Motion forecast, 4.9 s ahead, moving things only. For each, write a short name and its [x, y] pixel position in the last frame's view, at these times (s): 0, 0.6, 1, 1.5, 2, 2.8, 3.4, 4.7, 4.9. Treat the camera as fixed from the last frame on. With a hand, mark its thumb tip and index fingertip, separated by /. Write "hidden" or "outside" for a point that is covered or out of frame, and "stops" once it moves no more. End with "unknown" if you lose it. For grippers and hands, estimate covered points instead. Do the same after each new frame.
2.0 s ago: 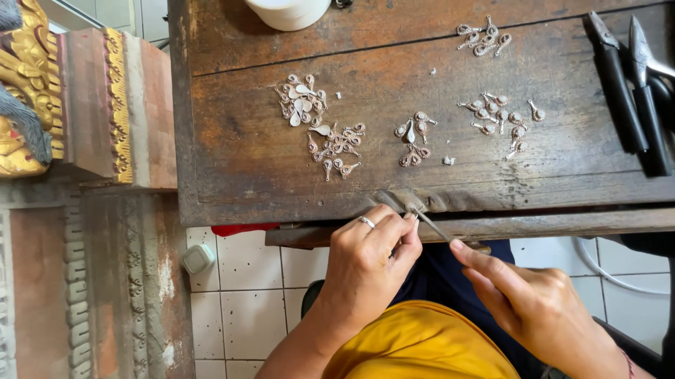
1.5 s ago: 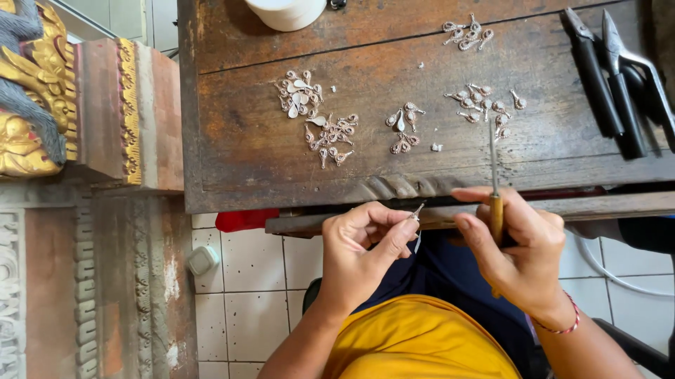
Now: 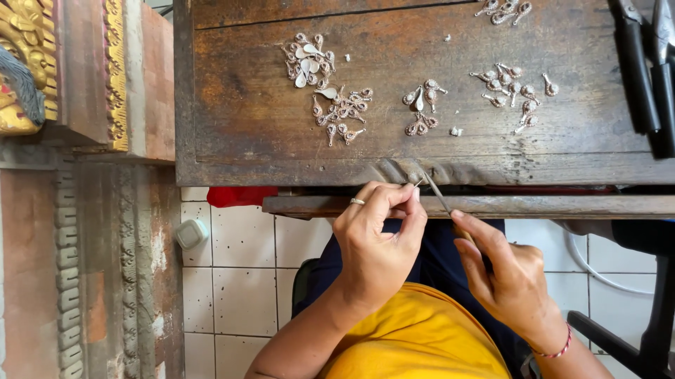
needle file with wooden handle: [451, 214] [434, 199] [429, 195] [430, 193] [449, 174] [445, 216] [427, 218] [426, 197] [436, 209]
left hand: [411, 190]/[411, 197] [410, 191]/[412, 204] [411, 189]/[407, 211] [412, 187]/[408, 209] [410, 192]/[411, 203] [412, 193]/[410, 193] [411, 195]/[416, 194] stops
right hand: [462, 245]/[463, 216] [455, 231]/[440, 206] [451, 230]/[435, 203] [453, 232]/[435, 203] [468, 209]/[465, 185] [455, 236]/[443, 207] [437, 235]/[426, 211] [442, 230]/[432, 201] [449, 246]/[444, 215]

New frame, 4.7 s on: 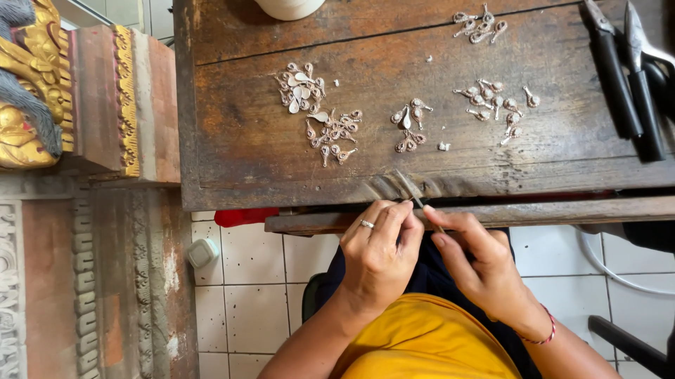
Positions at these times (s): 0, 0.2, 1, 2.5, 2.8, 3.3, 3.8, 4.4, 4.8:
needle file with wooden handle: [424, 208] [434, 220] [422, 194] [414, 200] [450, 211] [444, 225] [461, 205] [464, 198] [453, 191]
small silver jewelry piece: [409, 201] [410, 200] [409, 201] [409, 201] [412, 208] [408, 197] [411, 205] [430, 228] [417, 206]
left hand: [402, 205]/[412, 207] [401, 205]/[411, 207] [399, 203]/[411, 214] [401, 204]/[408, 213] [410, 218]/[409, 218] [407, 205]/[407, 205] [407, 213]/[408, 212] [422, 233]/[424, 223] [416, 215]/[413, 212]
right hand: [442, 240]/[430, 212] [449, 256]/[442, 225] [441, 235]/[428, 203] [437, 244]/[425, 206] [445, 237]/[454, 191] [458, 254]/[451, 232] [447, 225]/[450, 196] [438, 214]/[431, 217] [441, 213]/[442, 181]

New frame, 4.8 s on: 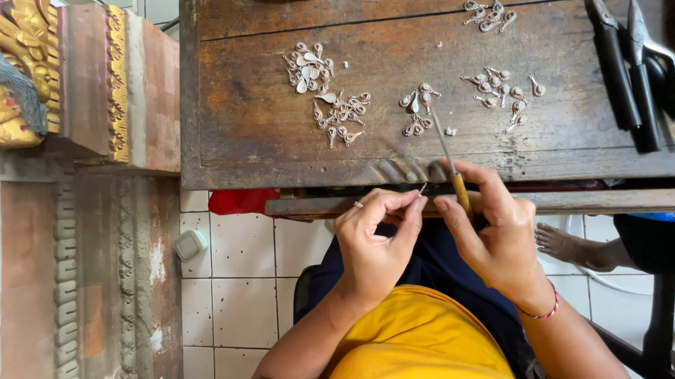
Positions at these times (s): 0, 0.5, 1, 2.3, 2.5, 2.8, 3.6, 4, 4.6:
needle file with wooden handle: [457, 177] [443, 221] [444, 204] [440, 216] [432, 200] [482, 183] [482, 193] [473, 182] [439, 221]
small silver jewelry piece: [422, 191] [417, 185] [417, 186] [412, 185] [416, 187] [422, 191] [440, 212] [431, 204] [412, 185]
left hand: [420, 199]/[418, 196] [415, 196]/[415, 192] [414, 192]/[417, 192] [410, 192]/[412, 204] [414, 191]/[414, 201] [420, 199]/[419, 204] [430, 215]/[438, 218] [427, 212]/[423, 204] [406, 193]/[408, 192]
right hand: [444, 198]/[447, 167] [459, 257]/[452, 228] [459, 236]/[448, 207] [462, 246]/[448, 222] [452, 232]/[439, 208] [462, 207]/[471, 172] [447, 204]/[441, 205] [443, 200]/[444, 208] [452, 260]/[447, 225]

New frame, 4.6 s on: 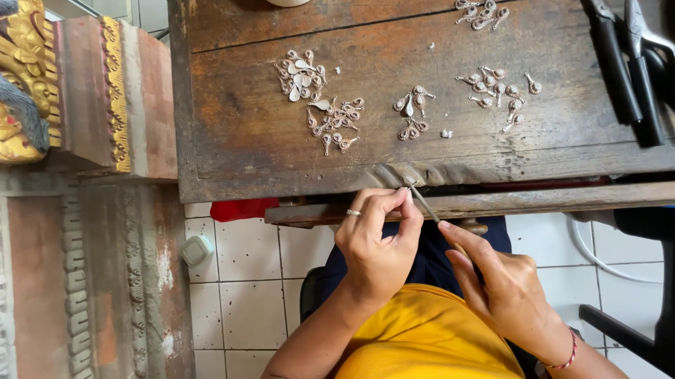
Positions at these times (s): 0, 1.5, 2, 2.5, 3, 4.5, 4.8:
needle file with wooden handle: [439, 222] [456, 210] [434, 207] [430, 212] [482, 193] [488, 220] [517, 203]
small silver jewelry piece: [408, 188] [413, 187] [412, 188] [411, 189] [405, 192] [425, 190] [453, 216]
left hand: [403, 196]/[404, 196] [406, 188]/[408, 214] [409, 190]/[409, 218] [402, 189]/[412, 208] [402, 204]/[395, 193] [421, 204]/[425, 195] [454, 220]/[447, 209]
right hand: [453, 261]/[446, 226] [478, 247]/[466, 216] [457, 243]/[443, 214] [450, 250]/[440, 218] [489, 225]/[494, 193] [492, 239]/[496, 204] [491, 214]/[478, 205]

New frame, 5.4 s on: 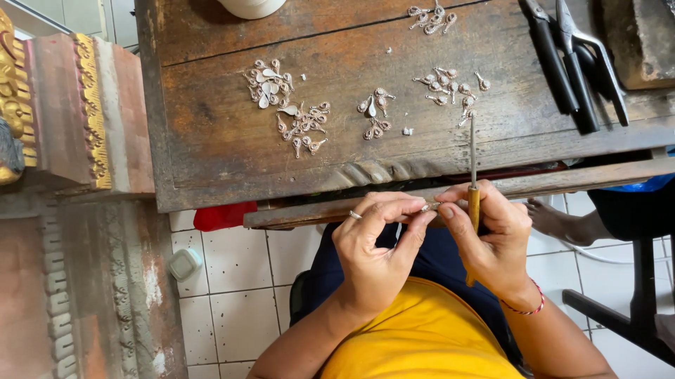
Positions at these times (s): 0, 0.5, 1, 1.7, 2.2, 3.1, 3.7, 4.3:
needle file with wooden handle: [474, 192] [459, 190] [419, 213] [397, 196] [395, 196] [393, 196] [403, 210] [401, 210]
small silver jewelry piece: [429, 206] [417, 208] [377, 188] stops
left hand: [428, 211]/[422, 207] [412, 217]/[413, 207] [373, 200]/[374, 198] [375, 190]/[378, 193] [374, 188]/[379, 196] stops
right hand: [445, 204]/[445, 204] [436, 205]/[439, 215] [425, 237]/[428, 199] [417, 228]/[405, 203] [416, 231]/[405, 202] [415, 231]/[402, 204] [424, 247]/[411, 216] [423, 243]/[412, 215]

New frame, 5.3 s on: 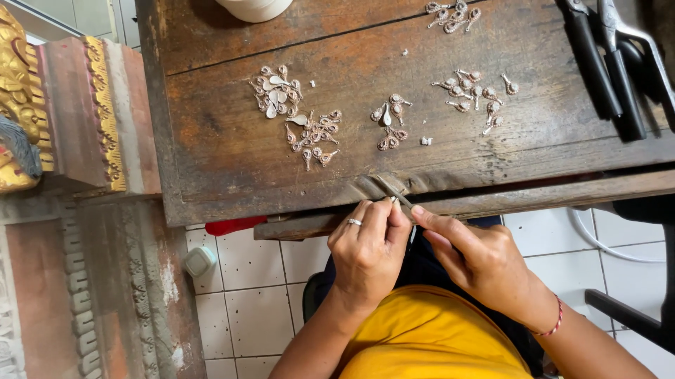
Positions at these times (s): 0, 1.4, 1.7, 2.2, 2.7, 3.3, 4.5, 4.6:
needle file with wooden handle: [410, 206] [439, 179] [472, 213] [474, 218] [481, 226] [493, 224] [445, 228] [444, 232]
small silver jewelry piece: [392, 199] [395, 196] [406, 224] [423, 229] [430, 223] [441, 223] [398, 196] [398, 196]
left hand: [390, 203]/[394, 210] [391, 205]/[390, 226] [409, 229]/[402, 252] [417, 237]/[420, 239] [415, 229]/[430, 220] [435, 227]/[440, 218] [398, 207]/[395, 202] [398, 208]/[396, 202]
right hand: [432, 242]/[420, 214] [455, 214]/[449, 185] [445, 226]/[441, 207] [436, 228]/[437, 224] [444, 226]/[448, 225] [456, 223]/[456, 223] [462, 259]/[451, 228] [462, 263]/[450, 231]

